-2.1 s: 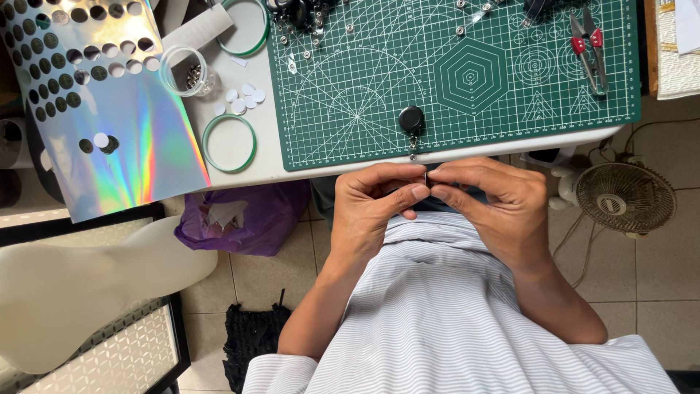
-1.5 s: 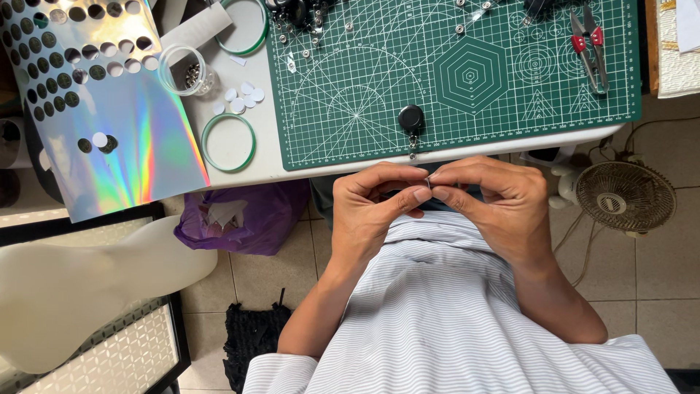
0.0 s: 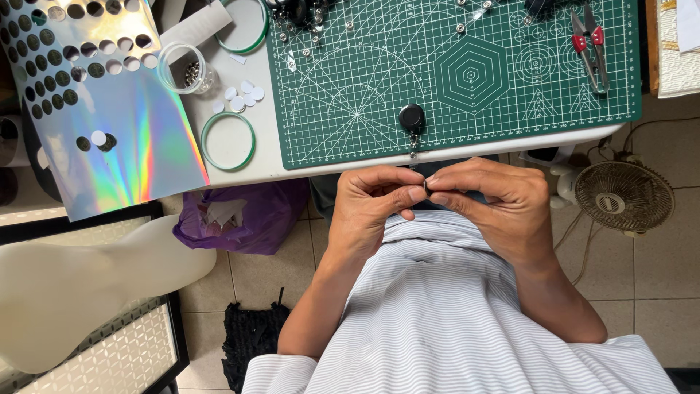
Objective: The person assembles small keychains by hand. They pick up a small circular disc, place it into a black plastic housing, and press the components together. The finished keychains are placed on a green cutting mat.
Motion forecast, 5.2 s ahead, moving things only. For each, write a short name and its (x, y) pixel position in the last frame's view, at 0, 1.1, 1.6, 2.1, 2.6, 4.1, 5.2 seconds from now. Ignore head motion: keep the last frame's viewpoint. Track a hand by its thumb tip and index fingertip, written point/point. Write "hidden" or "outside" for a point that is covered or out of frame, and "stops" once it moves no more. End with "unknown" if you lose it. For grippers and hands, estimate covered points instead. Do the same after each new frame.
dark round sticker disc with gold emblem: (427, 188) (413, 184) (420, 176) stops
left hand: (417, 188)/(419, 175) (403, 186)/(405, 175) (410, 179)/(412, 166) (413, 178)/(414, 162) (411, 173)/(412, 157) (411, 178)/(416, 160) (410, 172)/(417, 158)
right hand: (436, 194)/(437, 181) (423, 190)/(423, 179) (429, 185)/(432, 170) (428, 182)/(429, 166) (428, 179)/(429, 165) (434, 182)/(430, 173) (433, 178)/(427, 170)

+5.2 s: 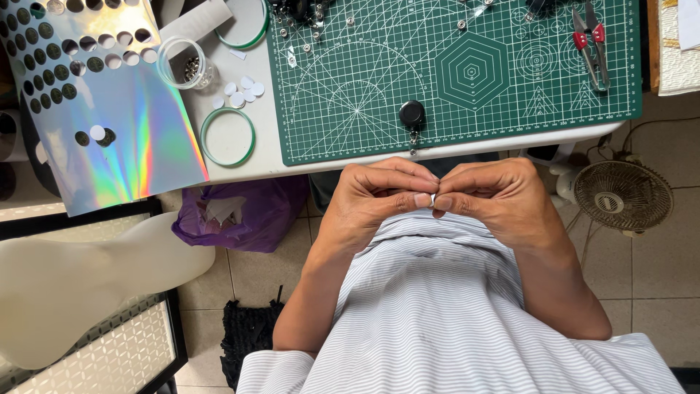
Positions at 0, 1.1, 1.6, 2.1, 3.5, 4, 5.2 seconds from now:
dark round sticker disc with gold emblem: (434, 200) (433, 203) (432, 203) (432, 202) (428, 172) (430, 149) (394, 146)
white round backing paper: (432, 200) (430, 203) (429, 203) (430, 202) (426, 170) hidden (384, 145)
left hand: (422, 197)/(429, 184) (424, 201)/(429, 187) (424, 201)/(429, 186) (424, 200)/(428, 185) (421, 175)/(419, 165) (423, 162)/(424, 146) (376, 150)/(388, 148)
right hand: (444, 201)/(438, 193) (445, 204)/(437, 194) (443, 206)/(437, 196) (444, 204)/(436, 195) (436, 178)/(431, 175) (430, 158)/(435, 154) (405, 161)/(404, 150)

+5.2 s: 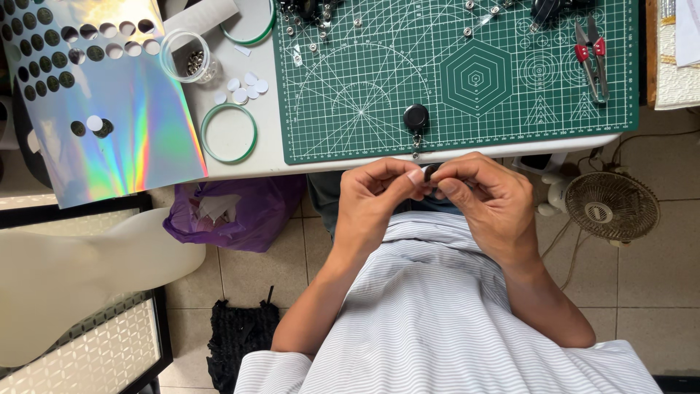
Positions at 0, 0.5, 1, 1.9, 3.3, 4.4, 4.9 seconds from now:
dark round sticker disc with gold emblem: (431, 172) (437, 179) (474, 190) (478, 236) (462, 265) (458, 110) (466, 125)
white round backing paper: (423, 171) (426, 175) (452, 183) (447, 201) (450, 199) (269, 89) (264, 101)
left hand: (416, 174)/(425, 172) (421, 182)/(427, 178) (458, 189)/(467, 190) (460, 229)/(473, 229) (434, 242)/(454, 241) (251, 87)/(248, 85) (328, 106)/(321, 96)
right hand: (440, 184)/(439, 175) (432, 191)/(438, 167) (473, 207)/(475, 180) (484, 238)/(479, 222) (468, 263)/(473, 260) (468, 108)/(470, 96) (479, 128)/(478, 118)

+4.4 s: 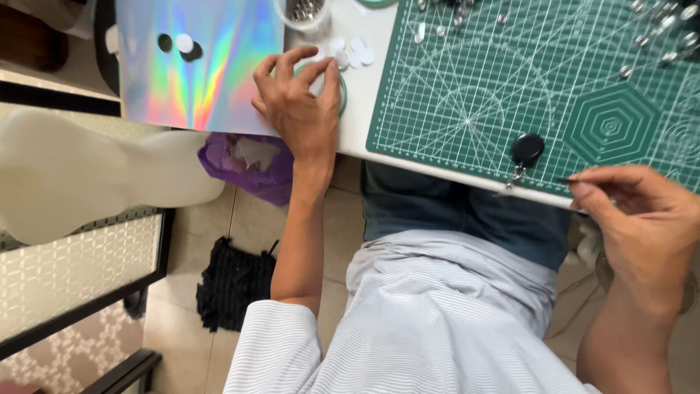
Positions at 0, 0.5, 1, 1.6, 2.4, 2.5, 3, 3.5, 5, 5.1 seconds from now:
dark round sticker disc with gold emblem: (565, 182) (569, 204) (559, 215) (557, 190) (546, 151) (546, 147) (547, 140) (560, 145) (571, 144) (572, 145)
white round backing paper: (338, 60) (326, 70) stops
left hand: (334, 70)/(330, 66) (424, 134)/(421, 121) (556, 216)/(557, 207) (542, 192)/(541, 192) (523, 153)/(534, 157) (523, 146)/(532, 152) (506, 141)/(533, 148) (514, 141)/(546, 152) (540, 161)/(555, 149) (545, 163)/(557, 148)
right hand: (579, 185)/(589, 173) (584, 213)/(588, 203) (569, 217)/(569, 209) (608, 197)/(610, 180) (561, 164)/(595, 130) (561, 155)/(591, 120) (576, 143)/(588, 120) (558, 160)/(591, 128) stops

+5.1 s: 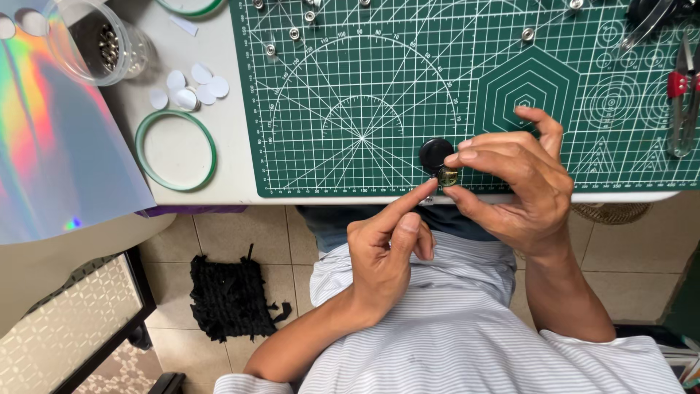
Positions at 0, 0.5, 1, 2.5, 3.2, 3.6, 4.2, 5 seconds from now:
dark round sticker disc with gold emblem: (447, 176) (446, 175) (437, 153) (428, 148) stops
left hand: (417, 213)/(432, 182) (419, 206)/(422, 177) (389, 149)/(397, 116) (411, 156)/(413, 131) (414, 157)/(416, 132) (414, 157)/(416, 132) (411, 159)/(414, 138) (410, 164)/(426, 147)
right hand: (443, 193)/(464, 162) (441, 193)/(464, 163) (436, 169)/(460, 127) (431, 163)/(454, 108) (434, 162)/(453, 108) stops

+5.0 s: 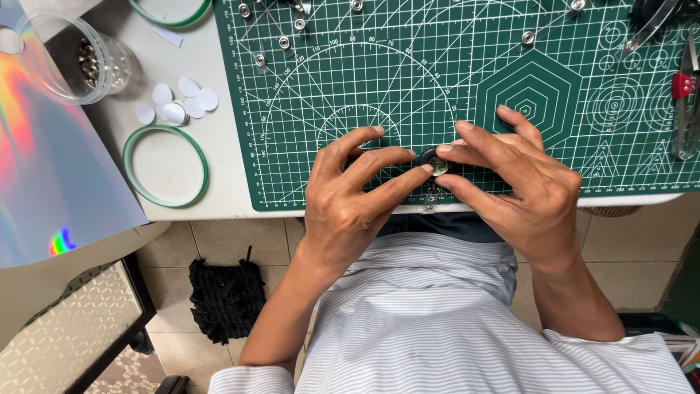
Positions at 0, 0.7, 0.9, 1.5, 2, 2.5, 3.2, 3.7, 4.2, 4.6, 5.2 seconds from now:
right hand: (442, 178)/(458, 130) (440, 177)/(460, 123) (439, 176)/(459, 122) (438, 175)/(457, 124) (439, 178)/(458, 130) (438, 180)/(444, 164) (438, 177)/(443, 167) (440, 182)/(445, 170) (433, 193)/(435, 175) (443, 185)/(446, 175) (444, 184)/(447, 167)

